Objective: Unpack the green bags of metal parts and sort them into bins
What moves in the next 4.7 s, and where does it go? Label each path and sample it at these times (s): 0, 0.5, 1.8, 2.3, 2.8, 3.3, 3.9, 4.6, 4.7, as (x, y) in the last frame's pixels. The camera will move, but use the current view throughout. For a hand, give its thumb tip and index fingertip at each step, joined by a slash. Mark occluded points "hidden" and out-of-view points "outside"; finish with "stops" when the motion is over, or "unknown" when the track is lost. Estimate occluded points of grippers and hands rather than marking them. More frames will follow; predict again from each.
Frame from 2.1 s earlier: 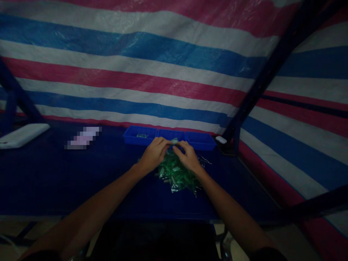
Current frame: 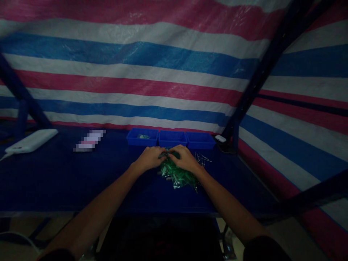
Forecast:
small green plastic bag: (166, 154) (169, 144) (166, 139) (163, 140) hidden hidden hidden hidden hidden
small green plastic bag: hidden hidden hidden hidden hidden (156, 150) (163, 139) (165, 148) (167, 145)
left hand: (166, 157)/(167, 153) (165, 141)/(168, 139) (160, 134)/(165, 142) (161, 139)/(160, 139) (152, 135)/(153, 137) (156, 152)/(154, 147) (160, 137)/(158, 136) (158, 141)/(162, 145) (160, 142)/(163, 145)
right hand: (170, 156)/(168, 153) (172, 136)/(169, 141) (171, 142)/(166, 142) (175, 143)/(165, 137) (172, 144)/(168, 141) (170, 147)/(169, 146) (166, 144)/(166, 141) (167, 145)/(170, 141) (170, 144)/(172, 142)

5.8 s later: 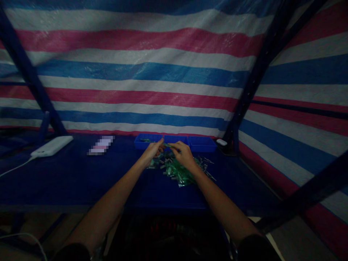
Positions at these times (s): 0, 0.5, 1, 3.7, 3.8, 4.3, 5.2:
small green plastic bag: (166, 146) (167, 143) (173, 142) hidden hidden hidden hidden
small green plastic bag: hidden hidden hidden (152, 161) (152, 161) (152, 169) (169, 146)
left hand: (164, 139)/(166, 148) (165, 145)/(164, 145) (169, 149)/(172, 148) (155, 177)/(158, 172) (157, 164)/(155, 161) (149, 160)/(147, 156) (168, 146)/(169, 142)
right hand: (172, 148)/(168, 146) (173, 149)/(170, 145) (174, 145)/(173, 147) (183, 133)/(179, 135) (176, 142)/(174, 146) (176, 148)/(174, 151) (173, 136)/(173, 140)

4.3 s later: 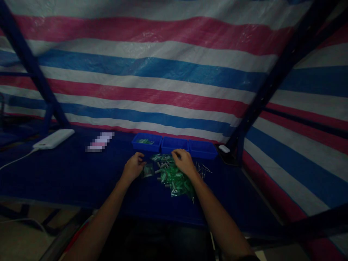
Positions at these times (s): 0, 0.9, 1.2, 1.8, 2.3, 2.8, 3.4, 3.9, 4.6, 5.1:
small green plastic bag: (147, 170) (166, 151) (164, 150) (164, 147) (151, 134) hidden hidden hidden hidden hidden
small green plastic bag: hidden hidden hidden hidden hidden (156, 156) (156, 154) (162, 148) (163, 149) (165, 149)
left hand: (145, 161)/(144, 157) (165, 151)/(166, 147) (158, 151)/(160, 152) (157, 145)/(159, 149) (149, 136)/(150, 138) (159, 156)/(155, 155) (157, 158)/(155, 155) (163, 151)/(162, 148) (159, 147)/(160, 148) (159, 143)/(162, 155)
right hand: (173, 153)/(171, 155) (170, 141)/(171, 145) (168, 148)/(171, 143) (170, 150)/(168, 148) (173, 149)/(168, 147) (174, 150)/(169, 150) (167, 150)/(165, 149) (165, 149)/(164, 150) (166, 149)/(168, 145) (172, 148)/(168, 147)

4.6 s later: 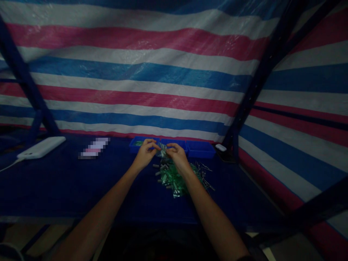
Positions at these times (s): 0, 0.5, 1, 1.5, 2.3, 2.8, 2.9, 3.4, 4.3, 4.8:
small green plastic bag: (162, 150) (164, 150) (152, 138) hidden hidden hidden hidden hidden hidden hidden
small green plastic bag: hidden hidden hidden hidden (170, 148) (162, 147) (165, 147) (166, 151) (151, 141) hidden
left hand: (158, 148)/(159, 150) (158, 145)/(161, 156) (150, 140)/(150, 144) (167, 160)/(163, 159) (162, 155)/(162, 158) (160, 149)/(162, 147) (159, 149)/(164, 146) (160, 150)/(164, 151) (162, 151)/(163, 154) (173, 159)/(172, 158)
right hand: (166, 149)/(167, 145) (171, 149)/(168, 148) (174, 147)/(170, 145) (170, 156)/(174, 159) (174, 149)/(173, 149) (166, 147)/(164, 153) (171, 142)/(166, 150) (170, 149)/(171, 147) (188, 143)/(185, 140) (185, 144)/(186, 143)

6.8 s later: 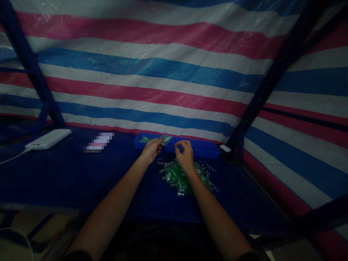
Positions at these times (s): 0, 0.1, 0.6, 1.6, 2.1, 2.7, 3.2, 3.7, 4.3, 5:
small green plastic bag: (166, 140) (155, 134) hidden hidden hidden hidden hidden hidden hidden hidden
small green plastic bag: hidden hidden hidden hidden (172, 159) (171, 141) (174, 143) (175, 142) (169, 144) hidden
left hand: (164, 138)/(162, 142) (158, 134)/(158, 141) (175, 157)/(175, 158) (166, 149)/(169, 148) (172, 158)/(170, 157) (172, 145)/(169, 139) (170, 144)/(173, 146) (172, 145)/(173, 142) (164, 142)/(163, 145) (182, 168)/(178, 162)
right hand: (177, 147)/(174, 146) (179, 145)/(177, 144) (179, 158)/(183, 154) (178, 144)/(177, 149) (174, 157)/(173, 152) (178, 144)/(175, 146) (179, 145)/(175, 143) (180, 140)/(177, 146) (174, 148)/(171, 142) (180, 146)/(179, 149)

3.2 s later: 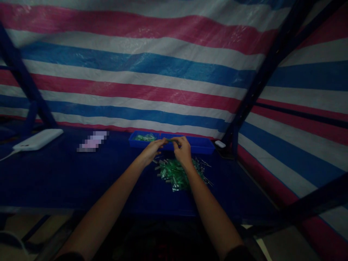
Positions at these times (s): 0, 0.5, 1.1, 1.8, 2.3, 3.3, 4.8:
small green plastic bag: hidden hidden hidden hidden (169, 147) (164, 140) (163, 144)
left hand: (165, 141)/(168, 143) (166, 142)/(168, 139) (159, 139)/(158, 143) (177, 165)/(173, 159) (166, 149)/(165, 142) (161, 142)/(161, 141) (160, 140)/(162, 144)
right hand: (174, 142)/(170, 141) (175, 137)/(172, 144) (169, 146)/(166, 139) (175, 144)/(174, 146) (174, 140)/(175, 146) (170, 145)/(167, 143) (169, 145)/(163, 142)

